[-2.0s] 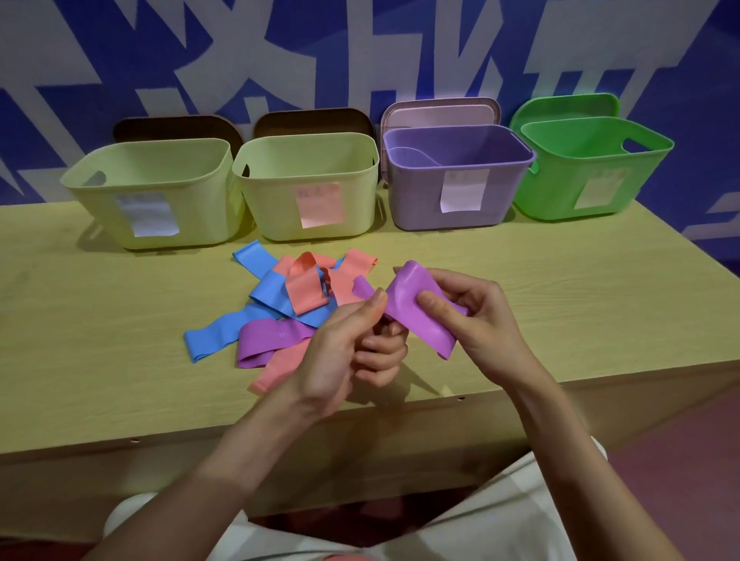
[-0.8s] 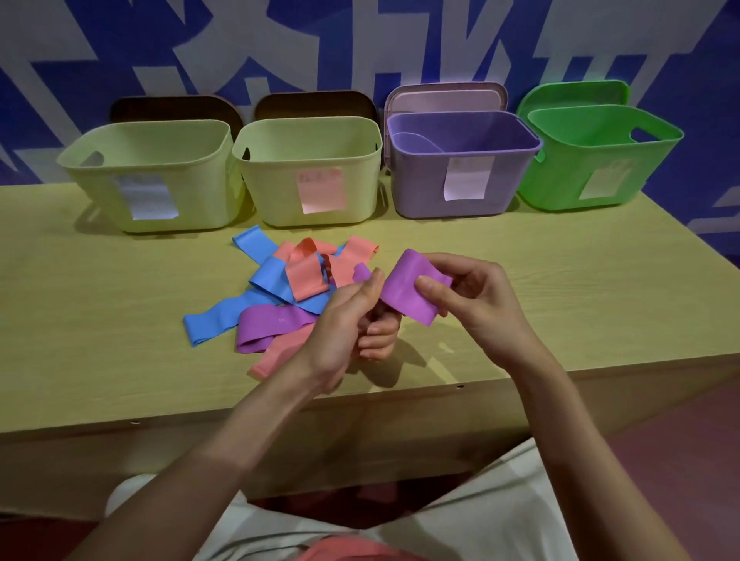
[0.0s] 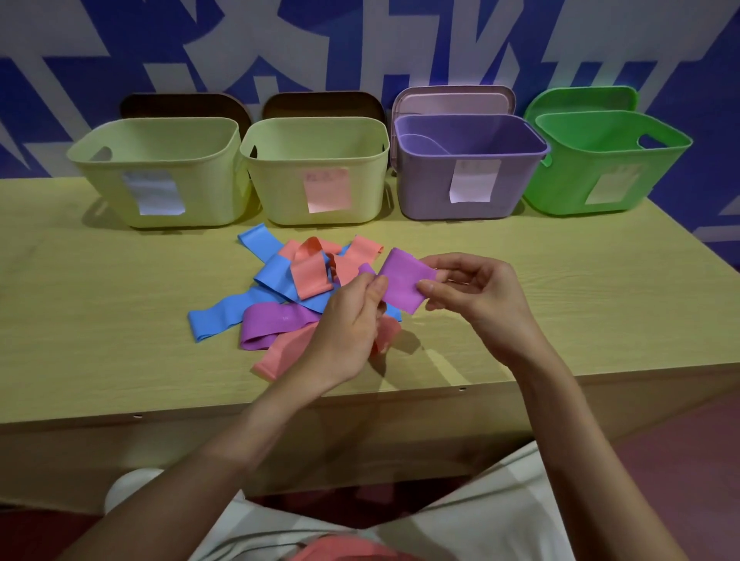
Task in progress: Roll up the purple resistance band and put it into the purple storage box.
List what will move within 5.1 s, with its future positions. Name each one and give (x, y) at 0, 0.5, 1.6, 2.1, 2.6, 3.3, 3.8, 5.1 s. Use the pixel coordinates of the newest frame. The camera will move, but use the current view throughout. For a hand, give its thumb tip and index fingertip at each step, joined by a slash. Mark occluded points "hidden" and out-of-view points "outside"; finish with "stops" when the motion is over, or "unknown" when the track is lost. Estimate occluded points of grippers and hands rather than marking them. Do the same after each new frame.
purple resistance band: (405, 279) (409, 287) (431, 244) (465, 194) (487, 121) (462, 163) (462, 178) hidden
left hand: (383, 275)/(380, 306) (393, 281)/(392, 306) (430, 256)/(421, 232) (462, 202)/(458, 180) (483, 130)/(476, 116) (452, 170)/(458, 168) (453, 179)/(460, 176) (399, 140)/(400, 140)
right hand: (417, 288)/(416, 267) (419, 293)/(422, 261) (440, 226)/(440, 238) (472, 169)/(475, 189) (519, 104)/(512, 125) (505, 138)/(506, 134) (504, 136)/(507, 132) (463, 151)/(478, 120)

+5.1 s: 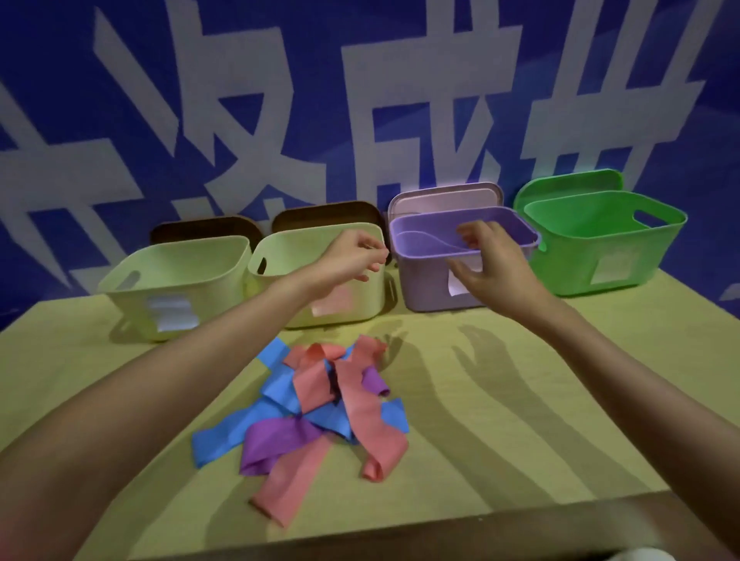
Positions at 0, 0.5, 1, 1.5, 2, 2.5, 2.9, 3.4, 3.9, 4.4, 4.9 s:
purple resistance band: (280, 440) (280, 440) (270, 440) (261, 341) (276, 275) (305, 373) (326, 425) (385, 383) (438, 372) (443, 388) (441, 393)
left hand: (387, 253)/(388, 253) (276, 435)/(270, 408) (258, 464)/(259, 419) (264, 343)/(254, 321) (243, 253)/(245, 248) (268, 361)/(265, 366) (246, 445)/(264, 444) (304, 328)/(291, 319) (408, 302)/(406, 293) (429, 337)/(428, 322) (456, 485)/(446, 462)
right hand: (447, 261)/(458, 232) (320, 452)/(313, 422) (316, 456)/(311, 427) (287, 384)/(286, 344) (281, 352)/(279, 305) (376, 384)/(370, 381) (414, 417)/(406, 412) (454, 429)/(445, 424) (468, 434)/(468, 396) (457, 437)/(473, 417) (473, 439)/(482, 444)

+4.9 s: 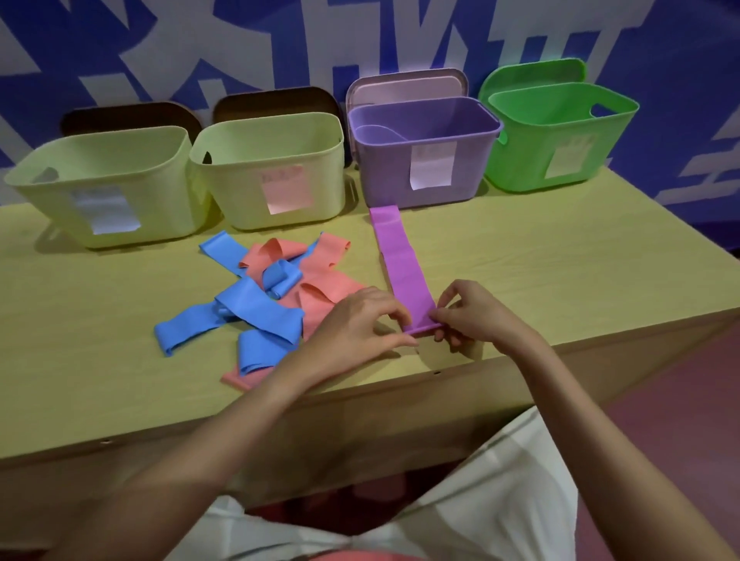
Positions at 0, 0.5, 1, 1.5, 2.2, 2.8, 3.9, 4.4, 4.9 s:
purple resistance band: (404, 271) (404, 273) (405, 278) (404, 278) (404, 276) (404, 275) (402, 270) (402, 281) (386, 293)
left hand: (416, 343)/(407, 326) (415, 342)/(413, 335) (411, 343)/(406, 340) (408, 347)/(407, 341) (403, 335)/(400, 335) (403, 336)/(404, 335) (404, 327)/(399, 320) (396, 323)/(402, 322) (372, 303)/(373, 296)
right hand: (432, 309)/(440, 311) (437, 340)/(435, 330) (432, 341)/(431, 338) (431, 338)/(430, 339) (435, 330)/(434, 333) (431, 333)/(430, 332) (428, 318)/(424, 313) (422, 324)/(423, 314) (398, 299)/(399, 295)

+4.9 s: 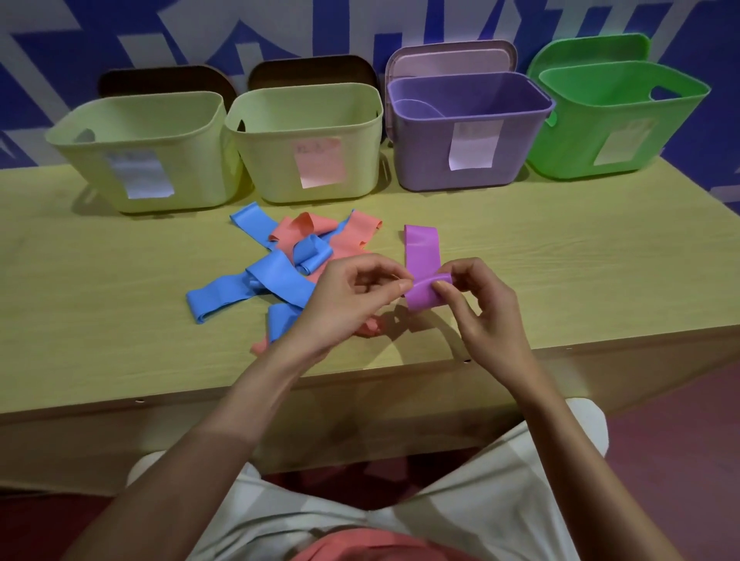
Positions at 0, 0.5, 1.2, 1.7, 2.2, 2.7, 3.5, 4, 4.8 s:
purple resistance band: (424, 275) (417, 272) (421, 294) (422, 304) (428, 314) (427, 316) (430, 313) (435, 319) (432, 320)
left hand: (409, 284)/(410, 277) (400, 272)/(401, 262) (397, 276)/(407, 274) (389, 271)/(407, 267) (400, 281)/(407, 307) (395, 271)/(391, 311) (408, 265)/(393, 312) (410, 269)/(402, 320) (403, 273)/(393, 328)
right hand: (436, 282)/(437, 278) (423, 266)/(423, 262) (421, 274)/(431, 273) (424, 278)/(436, 267) (421, 287)/(434, 283) (426, 284)/(422, 258) (431, 287)/(431, 260) (436, 288)/(432, 289) (432, 289)/(425, 285)

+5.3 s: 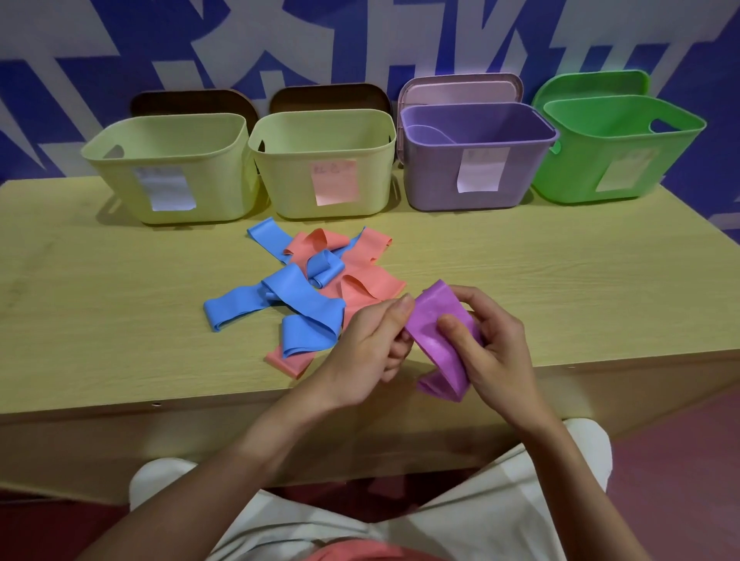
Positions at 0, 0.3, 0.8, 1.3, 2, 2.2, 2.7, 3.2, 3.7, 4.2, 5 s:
purple resistance band: (439, 333) (442, 331) (445, 328) (433, 324) (426, 320) (429, 326) (430, 330) (424, 333) (426, 338) (424, 333) (420, 322)
left hand: (411, 298)/(396, 334) (412, 290)/(399, 336) (421, 302)/(411, 336) (402, 286)/(391, 332) (392, 291)/(383, 333) (391, 289)/(382, 336) (398, 297)/(386, 341) (391, 298)/(382, 346) (408, 316)/(389, 350) (398, 306)/(393, 352) (383, 296)/(385, 340)
right hand: (430, 314)/(431, 299) (435, 309)/(428, 281) (429, 300)/(436, 309) (432, 295)/(423, 281) (430, 300)/(422, 281) (431, 304)/(418, 265) (428, 306)/(415, 300) (417, 309)/(405, 287) (414, 310)/(403, 309) (419, 316)/(408, 305) (420, 304)/(406, 275)

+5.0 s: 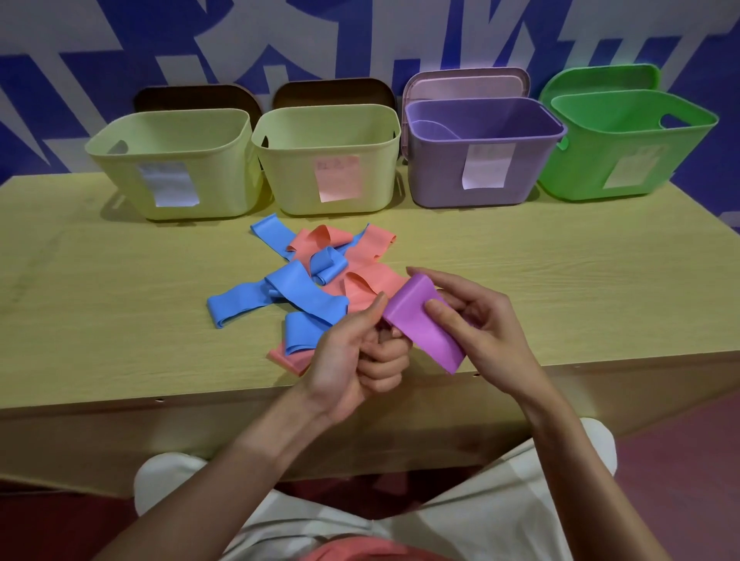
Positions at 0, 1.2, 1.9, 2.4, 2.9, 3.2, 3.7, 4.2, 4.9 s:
purple resistance band: (424, 320) (422, 320) (410, 299) (422, 301) (417, 299) (422, 271) (446, 206) (471, 132) (482, 121)
left hand: (386, 294)/(389, 338) (397, 286)/(389, 337) (379, 283)/(382, 331) (398, 290)/(395, 325) (399, 300)/(387, 330) (406, 265)/(399, 302) (429, 194)/(442, 189) (475, 140)/(467, 118) (480, 126)/(473, 122)
right hand: (424, 302)/(410, 272) (419, 307)/(416, 290) (411, 293)/(410, 264) (418, 294)/(425, 283) (434, 299)/(426, 266) (443, 264)/(433, 251) (458, 192)/(460, 196) (480, 114)/(482, 121) (523, 103)/(526, 112)

